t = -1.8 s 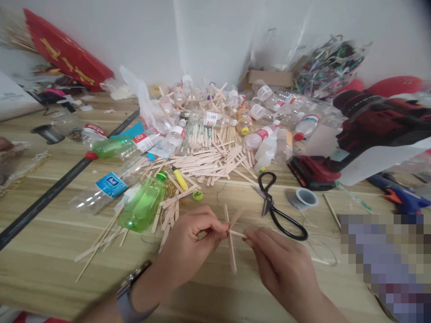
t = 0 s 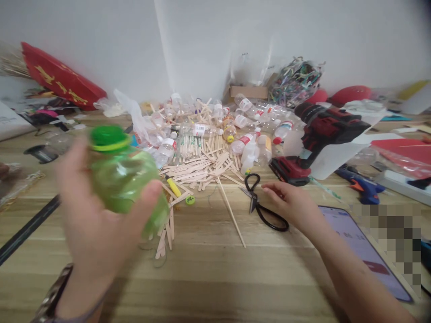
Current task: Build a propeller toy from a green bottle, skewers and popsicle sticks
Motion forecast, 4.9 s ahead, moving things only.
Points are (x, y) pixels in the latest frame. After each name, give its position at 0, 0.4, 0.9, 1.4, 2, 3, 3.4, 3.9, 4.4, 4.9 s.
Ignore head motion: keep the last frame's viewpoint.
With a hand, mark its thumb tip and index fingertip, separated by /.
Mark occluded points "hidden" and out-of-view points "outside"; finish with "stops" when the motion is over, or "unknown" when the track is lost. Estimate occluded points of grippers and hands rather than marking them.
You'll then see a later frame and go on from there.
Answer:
green plastic bottle: (128, 184) (211, 248) (212, 251) (208, 249) (212, 239) (217, 248) (221, 249) (214, 255) (214, 259) (215, 264)
black scissors: (260, 205) (256, 195) (255, 206) (266, 201) (247, 239) (250, 247) (253, 249) (247, 251) (254, 250) (253, 253)
yellow-green bottle neck ring: (110, 145) (221, 203) (222, 207) (219, 206) (220, 202) (226, 213) (226, 215) (223, 219) (224, 222) (230, 228)
left hand: (171, 190)/(132, 145) (229, 228)/(215, 199) (230, 233)/(217, 206) (223, 224)/(219, 204) (224, 225)/(221, 203) (235, 248)/(233, 211) (237, 253)/(229, 217) (224, 221)/(235, 233) (220, 226)/(228, 221) (228, 226)/(234, 232)
right hand: (263, 190)/(259, 192) (250, 199)/(257, 201) (247, 202)/(255, 207) (254, 198)/(254, 199) (248, 219)/(231, 206) (250, 226)/(232, 209) (247, 228)/(229, 207) (242, 229)/(224, 213) (237, 232)/(225, 210) (239, 233)/(226, 212)

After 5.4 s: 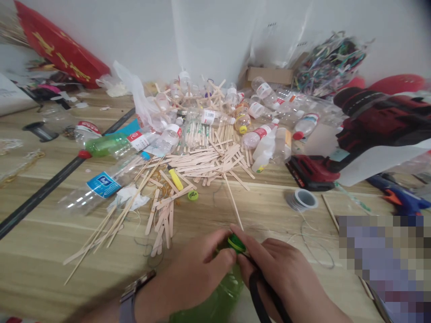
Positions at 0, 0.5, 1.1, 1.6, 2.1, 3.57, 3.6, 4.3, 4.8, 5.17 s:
green plastic bottle: (219, 292) (222, 292) (224, 288) (222, 286) (225, 287) (200, 274) (202, 273) (209, 282) (218, 290) (209, 284)
black scissors: (265, 285) (268, 287) (264, 285) (263, 286) (268, 287) (250, 244) (249, 242) (248, 273) (271, 274) (274, 273)
yellow-green bottle neck ring: (236, 245) (236, 247) (234, 243) (232, 246) (235, 247) (209, 215) (209, 215) (223, 230) (233, 237) (224, 224)
left hand: (232, 249)/(249, 243) (237, 254)/(254, 246) (230, 245)/(243, 249) (230, 252)/(234, 245) (236, 260)/(239, 246) (208, 221)/(220, 218) (209, 222)/(221, 218) (218, 233)/(226, 231) (229, 252)/(235, 242) (220, 237)/(225, 230)
right hand: (247, 249)/(228, 226) (252, 249)/(231, 232) (248, 253)/(230, 223) (248, 263)/(230, 223) (248, 263)/(229, 226) (239, 233)/(227, 236) (240, 231)/(230, 240) (254, 251)/(230, 220) (254, 243)/(237, 232) (249, 248)/(235, 226)

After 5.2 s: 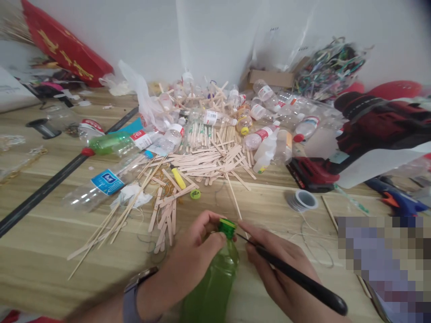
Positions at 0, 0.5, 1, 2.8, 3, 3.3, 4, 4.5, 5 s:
green plastic bottle: (213, 280) (223, 288) (217, 282) (212, 265) (210, 259) (212, 264) (216, 272) (211, 268) (207, 254)
black scissors: (279, 266) (286, 237) (291, 217) (281, 222) (281, 222) (274, 218) (266, 214) (329, 229) (248, 260)
yellow-green bottle neck ring: (228, 223) (240, 227) hidden (264, 206) stops
left hand: (223, 234)/(228, 228) (233, 248)/(241, 239) (229, 239)/(237, 229) (222, 214)/(230, 219) (220, 214)/(228, 221) (222, 216)/(228, 224) (218, 218)/(224, 216) (212, 207)/(221, 209) (201, 195)/(208, 196)
right hand: (252, 246)/(238, 224) (254, 235)/(244, 231) (266, 217)/(262, 217) unknown

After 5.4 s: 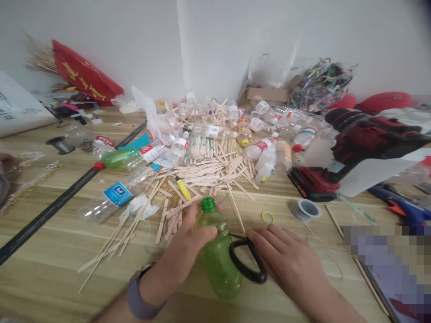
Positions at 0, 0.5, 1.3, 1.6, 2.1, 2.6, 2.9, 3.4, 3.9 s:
green plastic bottle: (218, 249) (222, 244) (220, 255) (217, 252) (216, 251) (215, 249) (215, 248) (218, 247) (208, 243)
black scissors: (246, 251) (263, 244) (260, 233) (255, 234) (246, 254) (251, 261) (255, 237) (257, 242) (274, 233)
left hand: (218, 223)/(218, 206) (222, 245)/(215, 193) (213, 212)/(225, 209) (220, 218)/(217, 201) unknown
right hand: (257, 243)/(248, 241) (252, 242)/(258, 263) (258, 243)/(257, 251) (256, 245)/(257, 252) (260, 250)/(250, 249) (262, 251)/(249, 248) (256, 247)/(254, 254) (249, 248)/(256, 265) (269, 229)/(275, 238)

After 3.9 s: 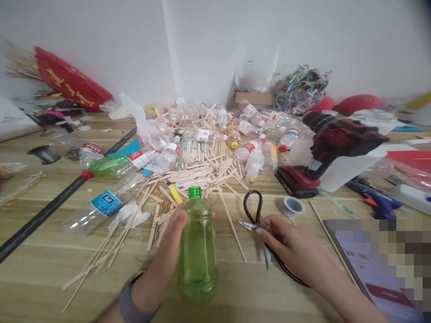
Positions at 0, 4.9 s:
green plastic bottle: (197, 246) (180, 206)
black scissors: (261, 231) (266, 254)
left hand: (189, 209)/(205, 211) (170, 174)/(192, 177)

